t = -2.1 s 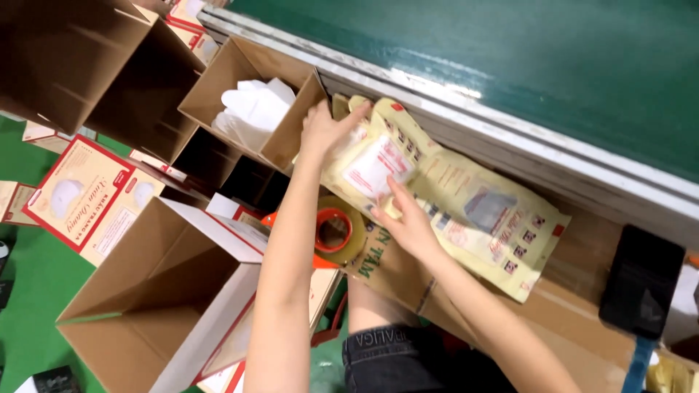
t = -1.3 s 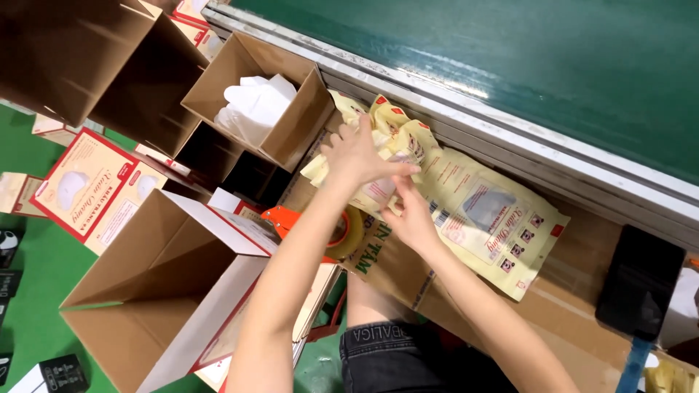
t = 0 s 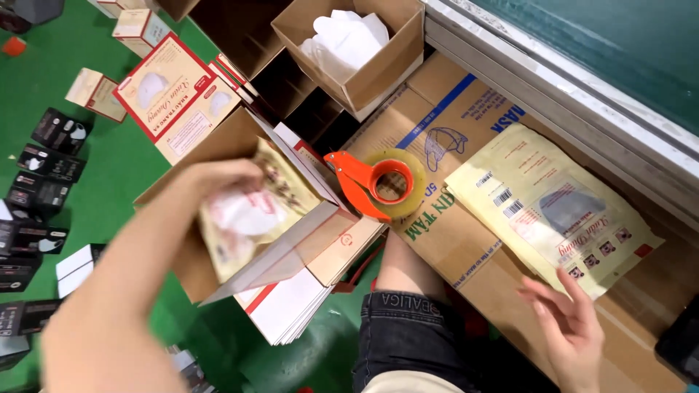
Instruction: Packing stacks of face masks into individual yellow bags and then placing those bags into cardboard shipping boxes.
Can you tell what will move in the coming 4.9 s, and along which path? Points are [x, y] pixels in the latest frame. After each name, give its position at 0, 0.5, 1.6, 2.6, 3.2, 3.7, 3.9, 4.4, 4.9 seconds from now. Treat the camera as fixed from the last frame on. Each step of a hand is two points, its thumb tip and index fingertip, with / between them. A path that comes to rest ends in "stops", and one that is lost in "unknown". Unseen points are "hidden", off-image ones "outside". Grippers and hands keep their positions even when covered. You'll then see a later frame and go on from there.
bunch of filled yellow mask bags: [253, 210] [287, 206] hidden hidden hidden hidden hidden hidden hidden
stack of white face masks: hidden hidden outside outside outside [590, 335] [647, 355] [641, 365] [638, 375]
left hand: [263, 178]/[264, 182] [292, 181]/[274, 192] [535, 321]/[536, 319] [518, 305]/[522, 303] [513, 291]/[515, 287] [540, 304]/[560, 276] [560, 329]/[587, 302] [560, 366]/[601, 321] [565, 379]/[598, 330]
right hand: [540, 306]/[561, 270] [555, 325]/[564, 297] [593, 361]/[614, 335] outside outside outside [580, 381]/outside [552, 383]/[685, 352] [555, 370]/outside

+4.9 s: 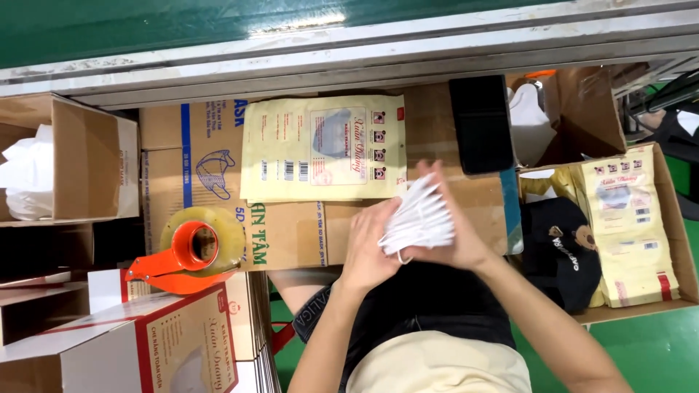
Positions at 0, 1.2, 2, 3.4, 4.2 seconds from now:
stack of white face masks: [418, 218] [516, 183] [498, 184] [458, 201] [454, 172]
yellow mask bag: [324, 147] [323, 136] [350, 154] [356, 159] [356, 159]
left hand: [418, 248]/[396, 201] [395, 144]/[385, 134] [415, 204]/[407, 191] [322, 213]/[319, 205] [239, 199]/[239, 197]
right hand: [405, 251]/[448, 160] [544, 212]/[548, 184] [541, 196]/[511, 171] [504, 199]/[467, 173] [491, 182]/[469, 162]

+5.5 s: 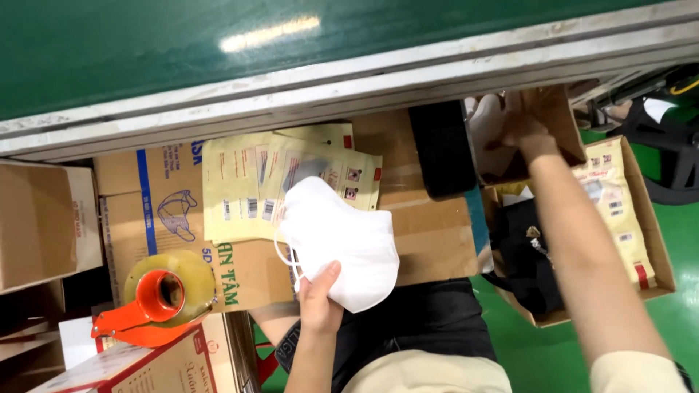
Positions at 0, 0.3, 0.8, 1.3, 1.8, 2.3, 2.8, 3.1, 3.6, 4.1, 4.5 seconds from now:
stack of white face masks: [341, 242] [347, 238] [401, 231] [413, 250] [409, 258] [479, 221] [468, 222] [419, 270] [416, 256] hidden hidden
single white face mask: [488, 126] [488, 132] [425, 235] hidden hidden hidden hidden hidden hidden hidden hidden
yellow mask bag: [322, 180] [322, 180] [322, 180] [322, 180] [322, 180] [322, 180] [314, 174] [354, 183] [333, 190] [398, 265] [391, 265]
left hand: [335, 267]/[328, 245] [339, 258]/[339, 237] [381, 244]/[367, 209] [416, 279]/[394, 234] [411, 272]/[385, 248] [376, 237]/[364, 212] [353, 212]/[343, 198] [362, 247]/[357, 220] [372, 264]/[374, 243] [418, 308]/[405, 263] [383, 272]/[374, 254]
right hand: [485, 145]/[507, 120] [509, 121]/[516, 118] [445, 249]/[445, 232] [405, 296]/[421, 198] [406, 301]/[420, 213] [506, 240]/[482, 203] [504, 241]/[481, 204] [454, 259]/[441, 228] [425, 255]/[417, 231] [423, 276]/[418, 255] [412, 260]/[408, 230]

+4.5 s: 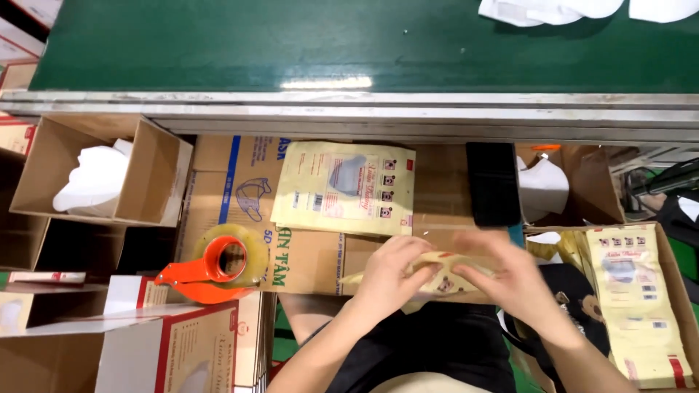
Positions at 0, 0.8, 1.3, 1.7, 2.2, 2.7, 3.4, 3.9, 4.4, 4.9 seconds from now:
yellow mask bag: [435, 275] [415, 285] [264, 183] [212, 192] [220, 182] stops
left hand: [437, 268]/[432, 251] [388, 274]/[399, 260] [240, 192]/[218, 170] [235, 189]/[212, 162] [382, 272]/[380, 267] [379, 273]/[376, 268] [385, 272]/[383, 267] [382, 266]/[380, 258] stops
right hand: [461, 268]/[461, 240] [452, 266]/[444, 258] [460, 250]/[463, 213] [441, 249]/[440, 225] [438, 238]/[438, 222] [438, 237]/[439, 224] [447, 222]/[448, 210] [454, 218]/[454, 200] [528, 65]/[541, 34] [603, 1]/outside

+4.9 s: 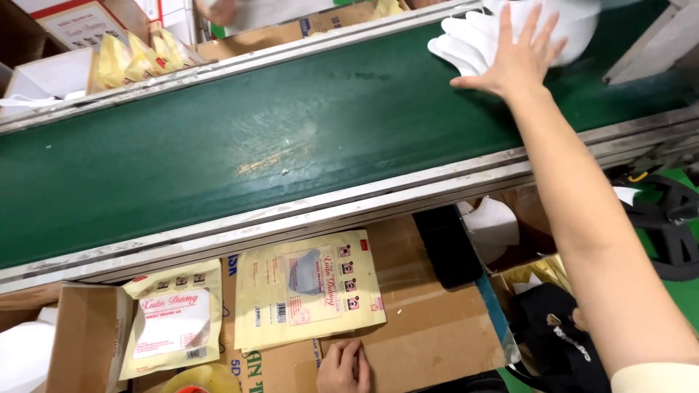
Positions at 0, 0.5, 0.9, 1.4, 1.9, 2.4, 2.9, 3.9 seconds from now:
stack of white face masks: [508, 33] [386, 101] [413, 284] [403, 312] [404, 329] [466, 273] [460, 290] hidden
yellow mask bag: [308, 287] [308, 287] [308, 287] [308, 287] [308, 287] [308, 287] [298, 277] [400, 346]
left hand: [360, 353]/[357, 341] [366, 344]/[357, 328] [398, 324]/[385, 293] [405, 338]/[389, 303] [404, 334]/[390, 319] [376, 279]/[360, 273] [349, 272]/[338, 266] [446, 368]/[425, 324]
right hand: [457, 86]/[508, 2] [413, 125]/[401, 92] [460, 329]/[434, 264] [419, 358]/[421, 262] [415, 364]/[408, 279] [505, 283]/[485, 257] [500, 296]/[477, 268] [428, 354]/[414, 322]

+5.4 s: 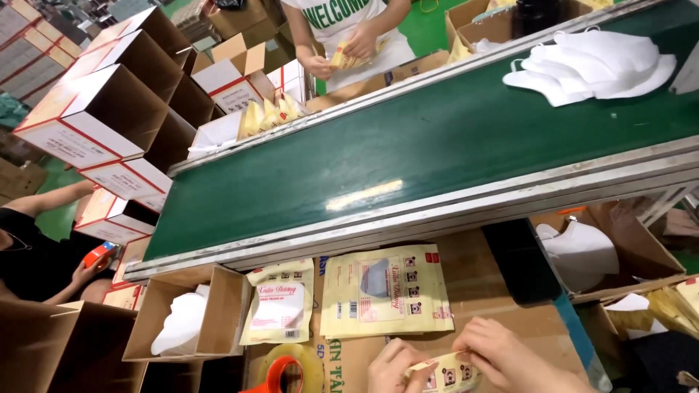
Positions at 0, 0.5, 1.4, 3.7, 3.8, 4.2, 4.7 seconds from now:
yellow mask bag: [442, 374] [332, 300] [288, 303] [267, 318] stops
stack of white face masks: [590, 68] [590, 68] [504, 99] hidden [539, 310] [546, 318] hidden
left hand: [433, 366]/[429, 362] [322, 307]/[306, 298] [346, 301]/[323, 278] [429, 307]/[419, 297] [427, 306]/[417, 297] [426, 301]/[414, 294] [424, 298]/[403, 281]
right hand: [465, 361]/[461, 354] [469, 338]/[460, 304] [475, 126]/[490, 92] unknown

